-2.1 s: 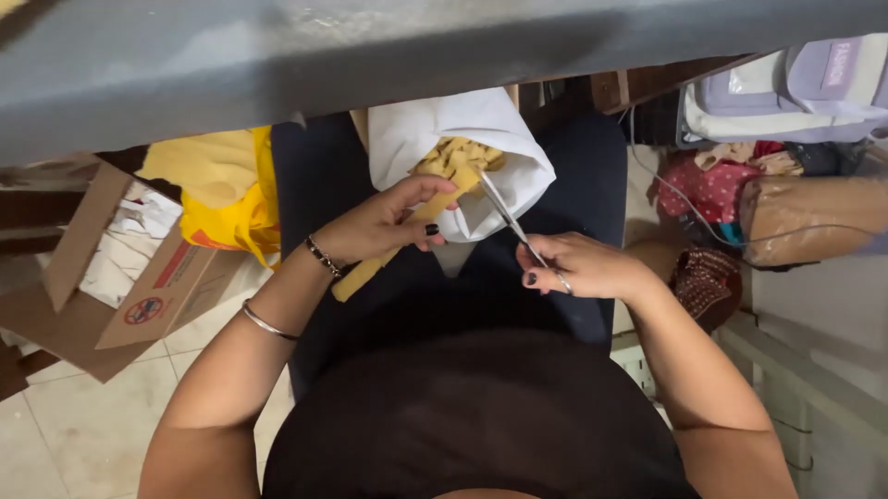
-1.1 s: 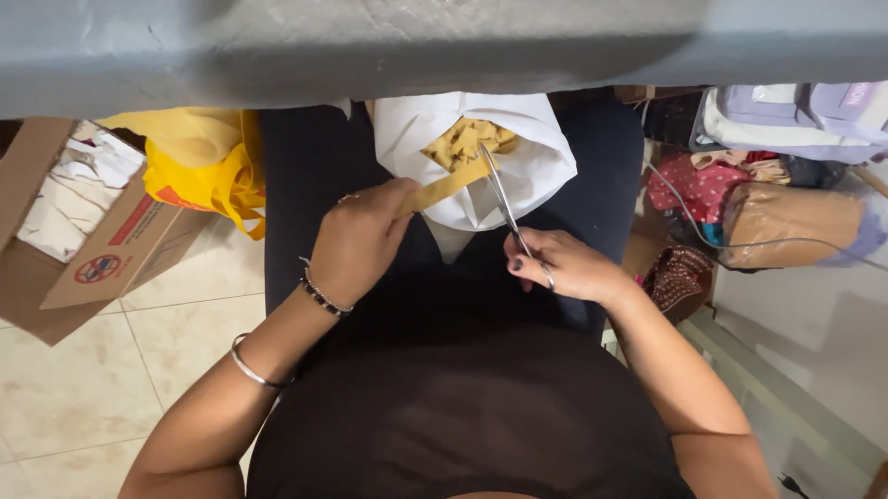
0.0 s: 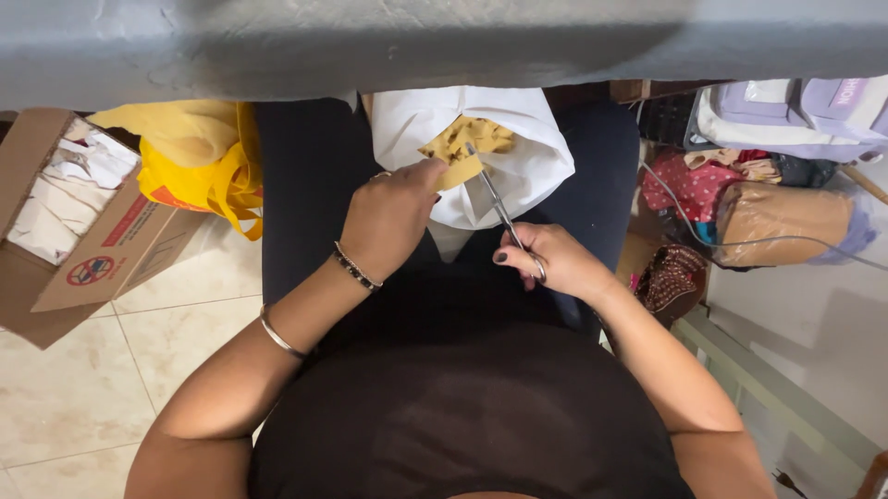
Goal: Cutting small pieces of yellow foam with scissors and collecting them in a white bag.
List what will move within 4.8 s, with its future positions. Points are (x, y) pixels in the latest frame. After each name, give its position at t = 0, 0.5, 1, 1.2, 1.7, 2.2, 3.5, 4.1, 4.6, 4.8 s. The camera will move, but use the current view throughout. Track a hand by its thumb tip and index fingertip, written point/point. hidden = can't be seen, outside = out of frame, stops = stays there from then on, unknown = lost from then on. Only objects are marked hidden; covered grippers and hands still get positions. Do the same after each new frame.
left hand: (431, 196)/(437, 168) (439, 194)/(444, 164) (451, 187)/(453, 160) (461, 189)/(454, 157) (472, 191)/(454, 158) (423, 207)/(410, 183) (432, 184)/(431, 176) (440, 174)/(438, 166) (443, 171)/(445, 154) (461, 182)/(456, 171)

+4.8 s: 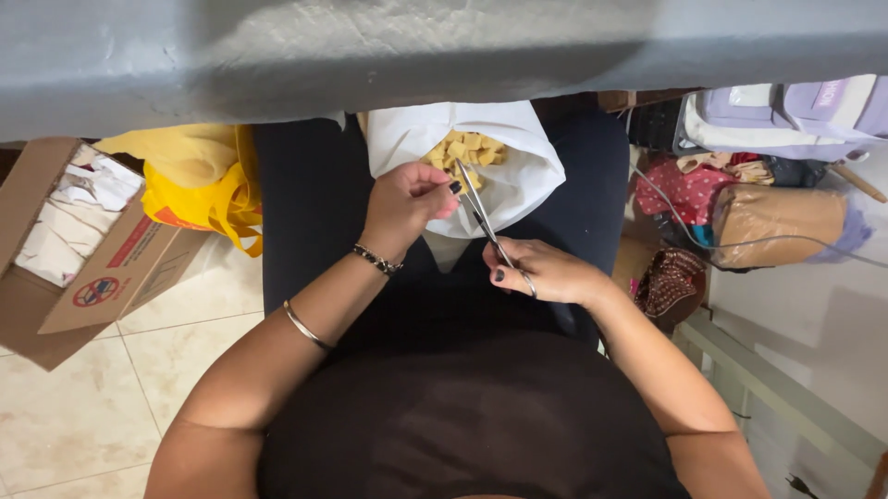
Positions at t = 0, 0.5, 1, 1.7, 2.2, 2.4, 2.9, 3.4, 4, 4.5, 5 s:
metal scissors: (484, 223) (520, 207) (575, 242) (710, 7) (819, 254) (629, 267) (546, 352) (535, 283) (601, 412) (553, 283) (551, 294)
left hand: (454, 191)/(449, 182) (455, 184)/(460, 146) (258, 344)/(275, 318) unknown
right hand: (487, 274)/(496, 275) (525, 259)/(512, 254) (575, 342)/(524, 280) (618, 270)/(599, 174) outside/(574, 230) (540, 450)/(557, 270) (466, 455)/(523, 330) (483, 387)/(556, 330) outside/(561, 370) (495, 373)/(568, 322) (514, 425)/(596, 334)

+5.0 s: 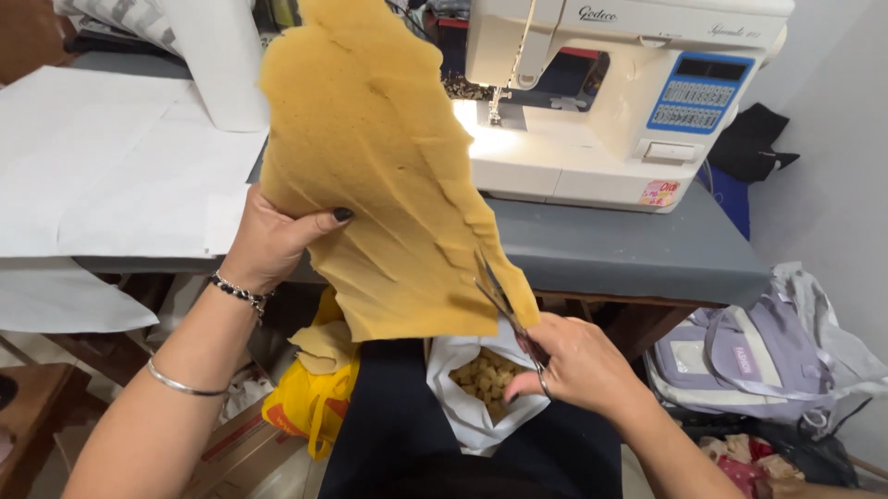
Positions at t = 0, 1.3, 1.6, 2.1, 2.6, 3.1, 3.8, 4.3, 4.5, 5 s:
metal scissors: (509, 313) (508, 310) (510, 303) (512, 305) (522, 295) (514, 297) (511, 295) (510, 281) (508, 290) (562, 288)
large yellow foam sheet: (382, 180) (411, 208) (437, 224) (444, 231) (463, 253) (457, 262) (471, 301) (470, 305) stops
left hand: (344, 219)/(328, 158) (385, 221)/(371, 127) (428, 233)/(409, 166) (434, 226)/(414, 169) (454, 249)/(448, 197) (438, 224)/(428, 154) (475, 257)/(465, 208) (492, 291)/(512, 199) (478, 285)/(495, 247) (482, 284)/(507, 247)
right hand: (504, 400)/(540, 355) (493, 372)/(527, 337) (492, 384)/(523, 330) (493, 368)/(524, 329) (500, 365)/(529, 313) (500, 357)/(537, 327) (493, 360)/(523, 319) (494, 342)/(528, 318) (493, 350)/(525, 318) (512, 319)/(524, 270)

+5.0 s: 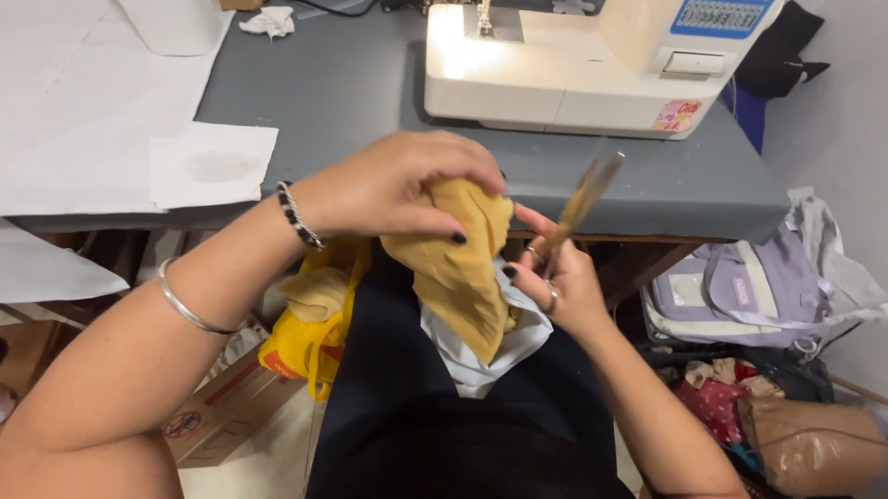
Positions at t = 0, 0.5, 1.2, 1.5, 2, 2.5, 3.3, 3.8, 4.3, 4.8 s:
metal scissors: (562, 233) (652, 240) (628, 260) (610, 278) (523, 364) (515, 353) (506, 354) (508, 356) stops
large yellow foam sheet: (455, 261) (342, 122) (319, 143) hidden hidden hidden hidden hidden hidden hidden
yellow foam strip: hidden (599, 247) (589, 261) (566, 282) (437, 353) (435, 359) (433, 360) (435, 365) (432, 377) (433, 380)
left hand: (471, 236)/(500, 192) (389, 180)/(402, 84) (505, 291)/(509, 237) (518, 305)/(528, 276) (442, 348)/(449, 344) (437, 358)/(446, 359) (437, 354)/(445, 348) (448, 355)/(453, 348) (457, 355)/(462, 350) (462, 353)/(466, 345)
right hand: (507, 268)/(520, 214) (577, 266)/(587, 268) (560, 278)/(560, 268) (537, 317)/(541, 316) (524, 394)/(535, 409) (512, 377)/(529, 393) (506, 381)/(522, 396) (507, 381)/(523, 398) (507, 386)/(522, 402) (505, 389)/(521, 403)

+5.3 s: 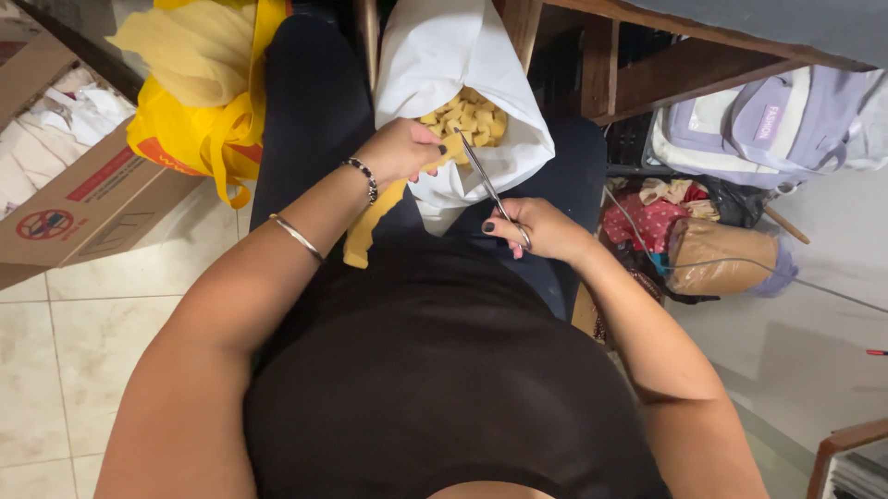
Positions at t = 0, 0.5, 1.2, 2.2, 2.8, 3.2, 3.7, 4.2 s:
metal scissors: (488, 186) (486, 188) (487, 178) (474, 189) (484, 180) (511, 188) (489, 190) (486, 183)
yellow foam strip: (390, 195) (390, 191) (414, 158) (441, 135) (430, 164) (433, 153) (442, 154) (425, 158)
left hand: (437, 155)/(442, 142) (450, 148)/(443, 128) (424, 167)/(425, 144) (436, 147)/(433, 123) (429, 200)/(417, 157) (407, 163)/(414, 146) (425, 157)/(433, 148) (424, 150)/(431, 141)
right hand: (484, 225)/(496, 235) (485, 222)/(495, 241) (483, 217)/(491, 233) (468, 220)/(479, 244) (481, 208)/(483, 235) (505, 210)/(495, 241) (480, 218)/(491, 238) (476, 215)/(489, 234)

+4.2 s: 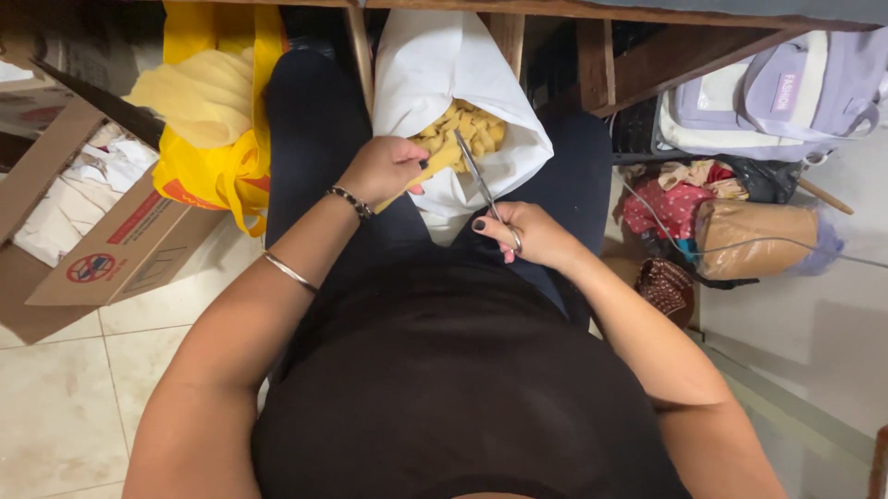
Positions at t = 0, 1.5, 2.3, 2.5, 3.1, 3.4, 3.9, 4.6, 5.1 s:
metal scissors: (484, 190) (480, 187) (487, 195) (475, 194) (478, 192) (486, 193) (483, 190) (472, 191) (557, 129)
yellow foam strip: (423, 172) (437, 162) (425, 153) (435, 165) (432, 158) (446, 157) (447, 151) (443, 154) hidden
left hand: (421, 164)/(428, 154) (438, 187)/(427, 152) (420, 170)/(420, 145) (436, 183)/(436, 158) (438, 173)/(438, 155) (437, 164)/(443, 139) (436, 158)/(431, 142) (449, 166)/(439, 149) (453, 151)/(472, 147)
right hand: (477, 222)/(492, 239) (478, 214)/(495, 240) (487, 217)/(500, 245) (477, 222)/(490, 246) (477, 230)/(493, 245) (487, 222)/(495, 249) (486, 221)/(495, 246) (473, 224)/(489, 249) (519, 173)/(551, 145)

